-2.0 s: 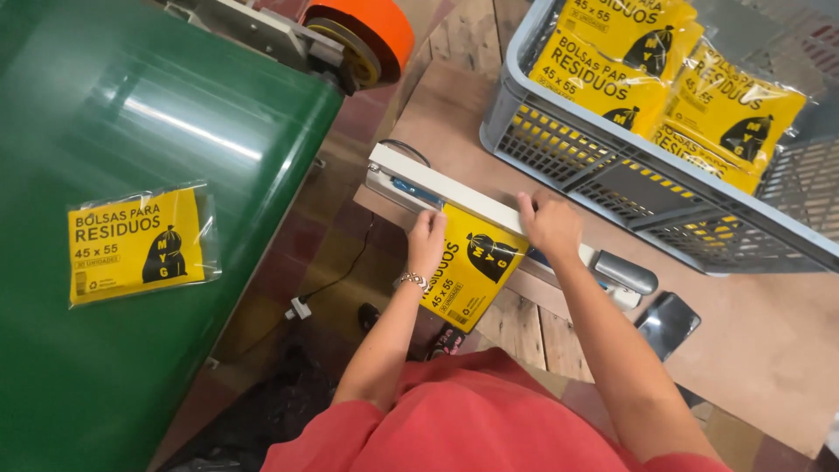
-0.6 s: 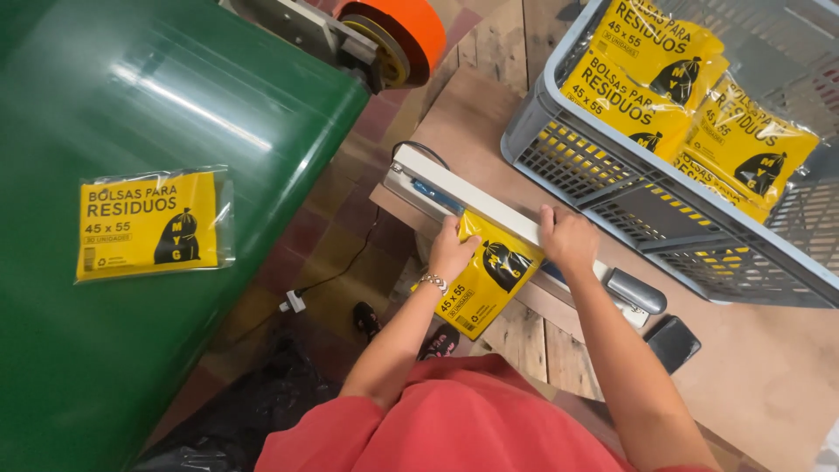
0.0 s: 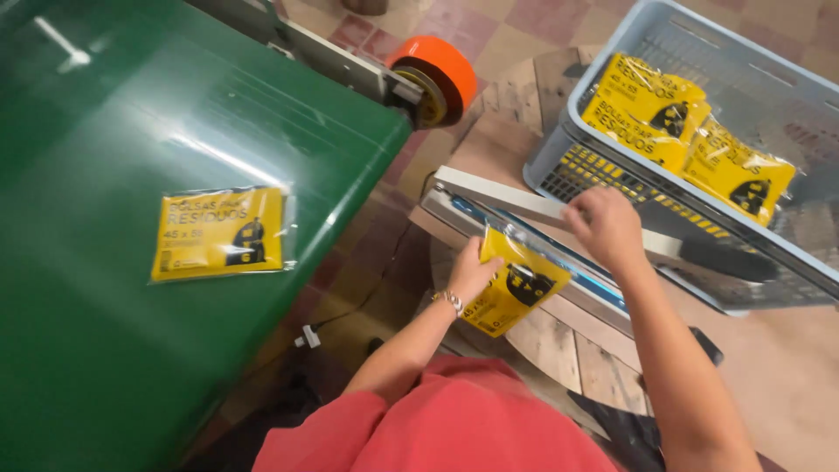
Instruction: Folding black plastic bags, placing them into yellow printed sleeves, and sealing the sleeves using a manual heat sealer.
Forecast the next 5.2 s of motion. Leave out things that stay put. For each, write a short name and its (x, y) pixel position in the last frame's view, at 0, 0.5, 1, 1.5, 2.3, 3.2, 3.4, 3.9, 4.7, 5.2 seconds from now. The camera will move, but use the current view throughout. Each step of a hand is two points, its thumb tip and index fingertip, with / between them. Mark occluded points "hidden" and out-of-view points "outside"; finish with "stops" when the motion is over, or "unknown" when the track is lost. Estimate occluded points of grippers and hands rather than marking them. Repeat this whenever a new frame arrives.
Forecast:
yellow printed packet of bags: (511, 282) (400, 293) (342, 297) (453, 280) (756, 182) (737, 220) stops
yellow printed packet of bags: (222, 233) (222, 233) (222, 233) (222, 232) (302, 253) (530, 284) (522, 283) (511, 294) (516, 291) (513, 286)
left hand: (506, 261)/(494, 248) (385, 282)/(375, 262) (325, 281)/(322, 262) (266, 198)/(258, 196) (262, 242)/(277, 226) (506, 239)/(505, 243) (505, 233)/(503, 234) (491, 239)/(494, 238) (494, 237)/(494, 244) (488, 232)/(488, 236)
right hand: (564, 209)/(574, 212) (412, 260)/(428, 258) (364, 300)/(366, 277) (490, 299)/(497, 281) (797, 198)/(812, 192) (567, 285)/(580, 277) (564, 273)/(570, 275) (570, 278)/(560, 281) (576, 276)/(584, 278) (560, 215)/(571, 229)

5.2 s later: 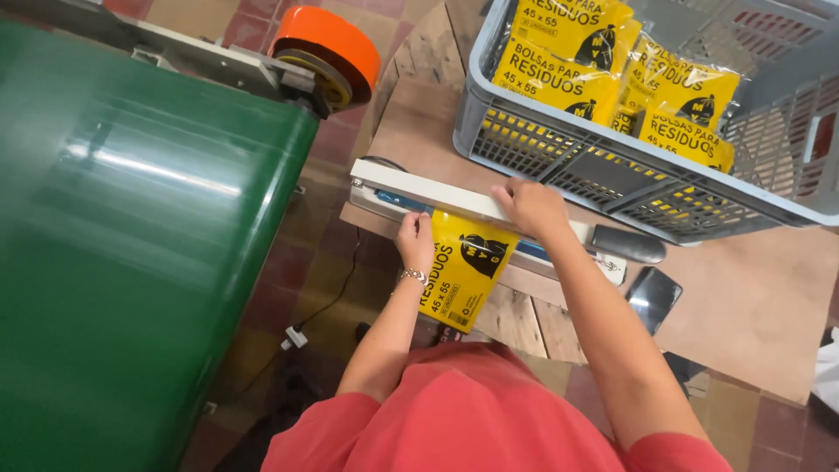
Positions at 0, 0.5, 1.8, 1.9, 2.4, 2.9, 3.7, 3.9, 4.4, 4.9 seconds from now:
yellow printed packet of bags: (686, 144) (686, 144) (686, 144) (686, 144) (686, 144) (686, 144) (686, 144) (686, 144) (686, 144) (671, 161)
yellow printed packet of bags: (465, 269) (462, 264) (466, 264) (467, 266) (480, 275) (522, 314) outside (782, 53) (716, 89) (738, 74)
left hand: (427, 218)/(430, 221) (433, 217)/(436, 223) (459, 242)/(449, 229) (458, 243)/(450, 230) (462, 257)/(453, 242) (497, 301)/(489, 283) (478, 298)/(465, 276) (440, 290)/(425, 265) (676, 128)/(663, 128) (645, 139)/(631, 122)
right hand: (494, 190)/(512, 200) (496, 195)/(508, 207) (499, 195)/(508, 207) (500, 194)/(508, 206) (532, 171)/(523, 184) (534, 294)/(556, 302) outside (814, 58)/(822, 43) (749, 102)/(781, 83) (773, 97)/(810, 62)

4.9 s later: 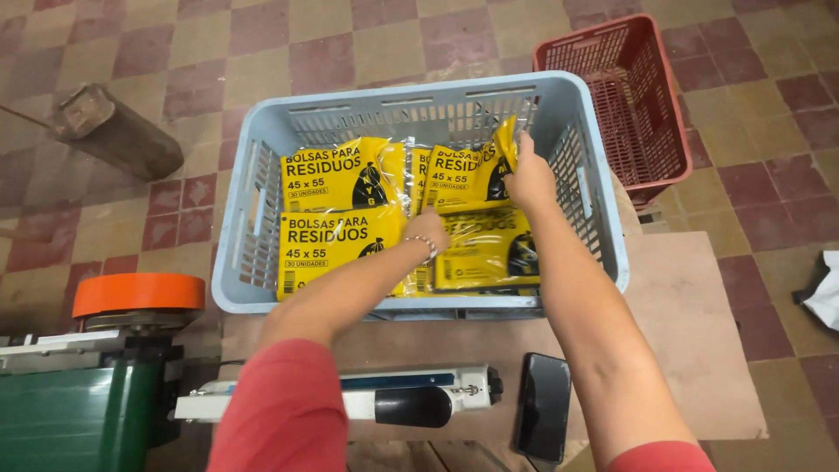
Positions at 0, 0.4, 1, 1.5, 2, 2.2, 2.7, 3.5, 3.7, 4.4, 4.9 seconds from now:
yellow printed packet of bags: (485, 246) (467, 260) (477, 261) (459, 221) hidden hidden hidden hidden hidden hidden hidden
yellow printed packet of bags: (472, 170) (484, 183) (477, 179) (438, 176) hidden hidden hidden hidden hidden hidden hidden
left hand: (447, 241)/(432, 228) (427, 264)/(459, 258) (424, 268)/(459, 257) (183, 465)/(193, 450) outside outside outside outside outside outside outside
right hand: (512, 178)/(523, 136) (476, 215)/(456, 190) (473, 230)/(442, 211) (452, 190)/(441, 178) unknown

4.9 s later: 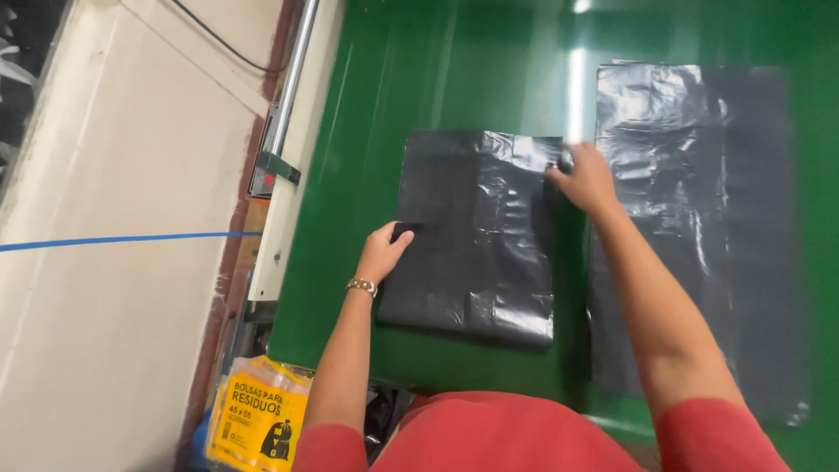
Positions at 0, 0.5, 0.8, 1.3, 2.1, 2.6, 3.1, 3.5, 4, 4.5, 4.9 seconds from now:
black plastic bag stack: (475, 236) (475, 242) (464, 276) (450, 290) (445, 305) (449, 313) (417, 307) stops
black plastic bag stack: (697, 236) (697, 236) (697, 236) (697, 236) (697, 236) (697, 236) (672, 231) (678, 222) (687, 218) (637, 277) (614, 257)
left hand: (409, 235)/(408, 229) (401, 242)/(394, 251) (390, 235)/(397, 238) (458, 270)/(460, 246) (415, 353)/(410, 343) (411, 275)/(411, 267) (587, 386)/(606, 348) (623, 391)/(641, 353) (602, 350)/(622, 331) (581, 282)/(570, 266) (550, 257)/(547, 251)
right hand: (549, 175)/(563, 151) (525, 173)/(530, 159) (534, 312)/(520, 293) (432, 290)/(453, 245) (417, 355)/(415, 330) (507, 345)/(509, 333) (732, 353)/(812, 370) (743, 342)/(770, 350) (795, 320)/(824, 304) (793, 320)/(747, 316) (702, 213)/(760, 215)

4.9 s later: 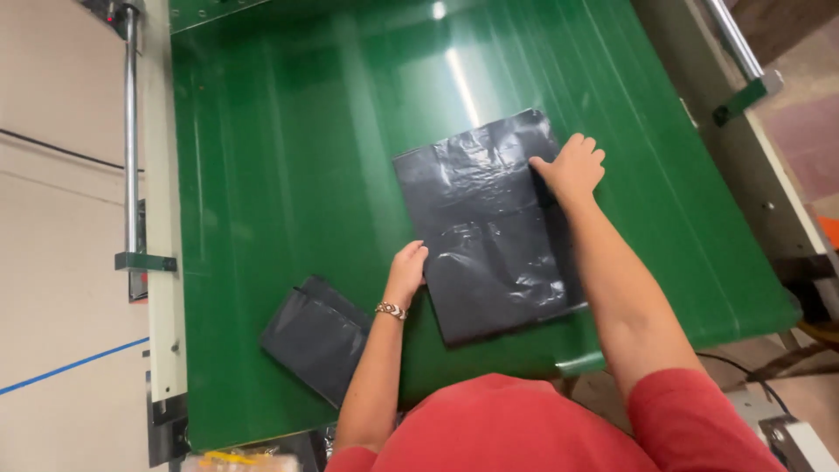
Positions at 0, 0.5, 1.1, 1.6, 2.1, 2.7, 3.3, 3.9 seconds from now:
black plastic bag stack: (489, 226) (495, 223) (513, 264) (507, 266) (515, 265) (513, 270) (523, 286) (551, 293)
left hand: (426, 247)/(426, 242) (431, 244)/(430, 240) (418, 250)/(425, 249) (412, 241)/(412, 239) (520, 270)/(509, 236) (459, 327)/(455, 331) (476, 254)/(466, 277) (520, 266)/(514, 259)
right hand: (532, 162)/(573, 148) (522, 143)/(534, 131) (589, 270)/(581, 263) (615, 280)/(588, 272) (480, 253)/(480, 225) (507, 320)/(492, 284) (559, 313)/(551, 315) (560, 279)/(570, 225)

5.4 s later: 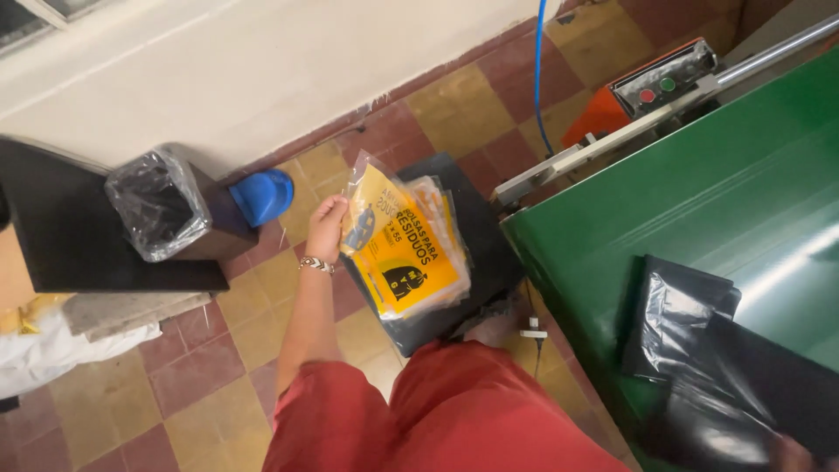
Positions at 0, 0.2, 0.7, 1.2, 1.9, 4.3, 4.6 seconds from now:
black plastic bag stack: (682, 319) (682, 319) (682, 319) (682, 319) (682, 319) (678, 350) (740, 412)
black plastic bag stack: (747, 400) (486, 293) (422, 280) outside outside hidden hidden
yellow printed sleeve: (371, 207) (380, 208) (378, 212) outside outside hidden outside
left hand: (345, 203)/(347, 202) (362, 195)/(366, 196) (345, 205)/(347, 214) outside outside (700, 310)/(706, 285) (778, 396)/(768, 372)
right hand: (735, 407)/(732, 416) (519, 293)/(534, 272) (438, 269)/(446, 262) outside outside unknown

